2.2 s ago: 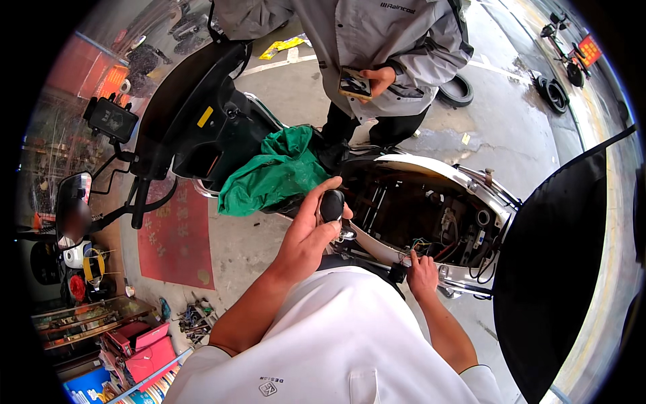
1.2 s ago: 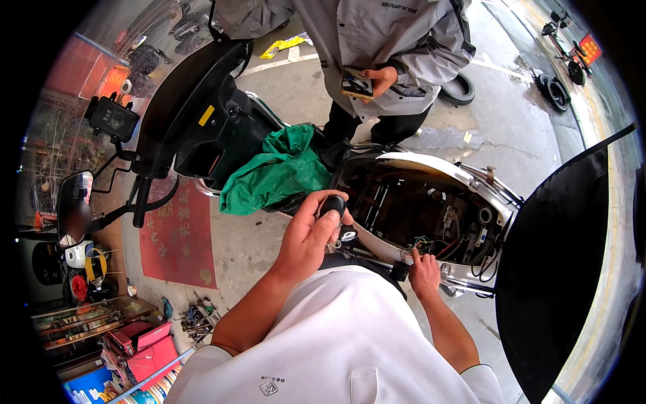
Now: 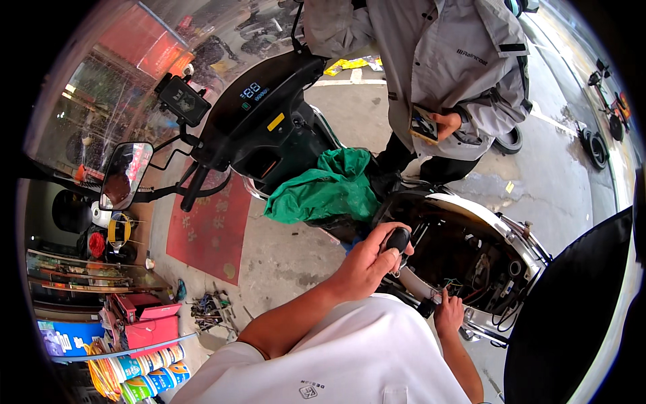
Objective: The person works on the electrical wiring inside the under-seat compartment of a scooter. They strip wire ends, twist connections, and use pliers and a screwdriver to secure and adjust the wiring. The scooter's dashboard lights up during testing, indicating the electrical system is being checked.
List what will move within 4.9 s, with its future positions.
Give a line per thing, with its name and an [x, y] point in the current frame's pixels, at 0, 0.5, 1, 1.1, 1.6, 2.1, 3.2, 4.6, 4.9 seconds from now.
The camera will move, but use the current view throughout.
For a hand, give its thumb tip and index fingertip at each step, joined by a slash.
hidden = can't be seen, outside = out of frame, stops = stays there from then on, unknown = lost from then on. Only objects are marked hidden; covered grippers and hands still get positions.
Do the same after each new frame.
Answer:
black key fob with keys: [398, 242] [393, 238] [393, 237] [394, 238] [392, 239] [383, 237] [373, 235] [388, 269] hidden
left hand: [396, 254]/[407, 229] [392, 251]/[403, 222] [393, 249]/[402, 223] [394, 249]/[403, 223] [393, 248]/[403, 226] [389, 248]/[394, 218] [373, 241]/[384, 226] [396, 277]/[397, 273] [420, 319]/[409, 300]

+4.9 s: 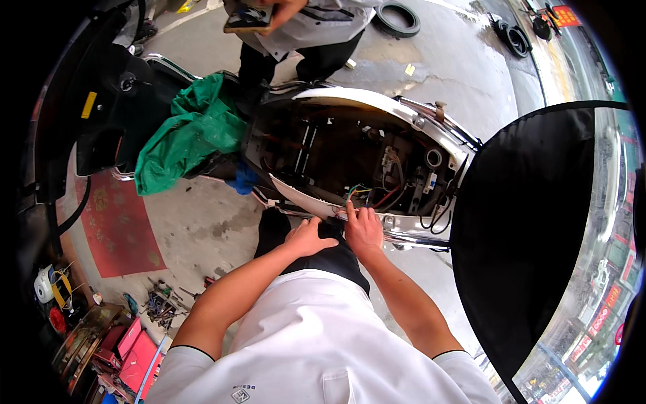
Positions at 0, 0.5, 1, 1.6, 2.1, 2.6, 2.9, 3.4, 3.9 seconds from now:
black key fob with keys: hidden hidden hidden hidden hidden [289, 215] [269, 204] [259, 191] [258, 191]
left hand: [334, 241]/[315, 221] [346, 237]/[320, 225] [344, 239]/[319, 225] [332, 240]/[309, 221] [333, 239]/[311, 225] [300, 225]/[300, 198] [280, 216]/[280, 176] [261, 196]/[270, 170] [264, 196]/[273, 175]

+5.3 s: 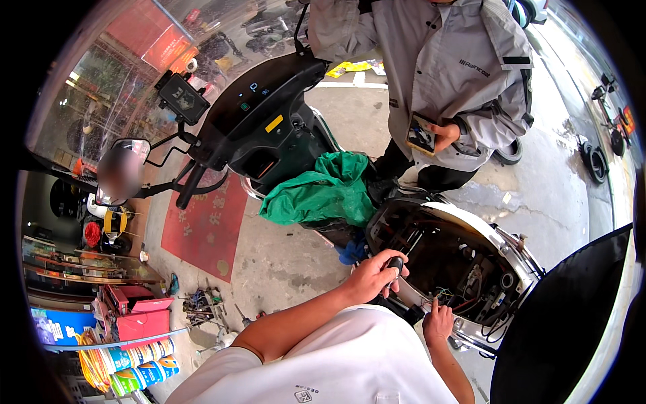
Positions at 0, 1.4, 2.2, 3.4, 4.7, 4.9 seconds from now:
black key fob with keys: [395, 267] [394, 266] [375, 263] [306, 138] [298, 128] [307, 146]
left hand: [396, 272]/[406, 260] [393, 277]/[404, 251] [373, 235]/[378, 237] [293, 128]/[303, 130] [292, 121]/[302, 121] [303, 132]/[310, 139]

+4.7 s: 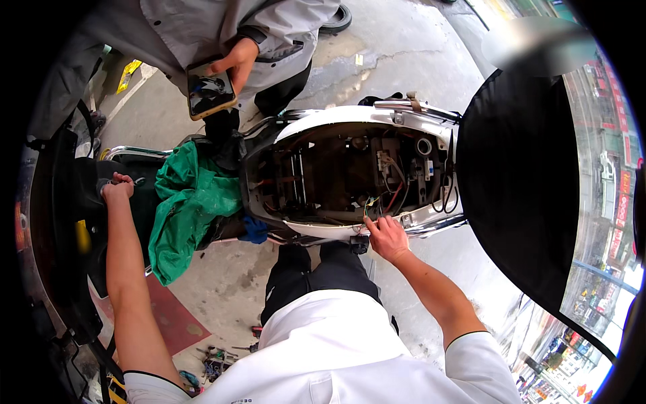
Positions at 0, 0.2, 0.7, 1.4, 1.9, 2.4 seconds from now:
black key fob with keys: [117, 183] [134, 193] [234, 255] [282, 286] [273, 294] [274, 297]
left hand: [108, 183]/[115, 173] [119, 187]/[131, 185] [248, 267]/[223, 227] [291, 296]/[275, 257] [285, 306]/[267, 270] [283, 310]/[264, 273]

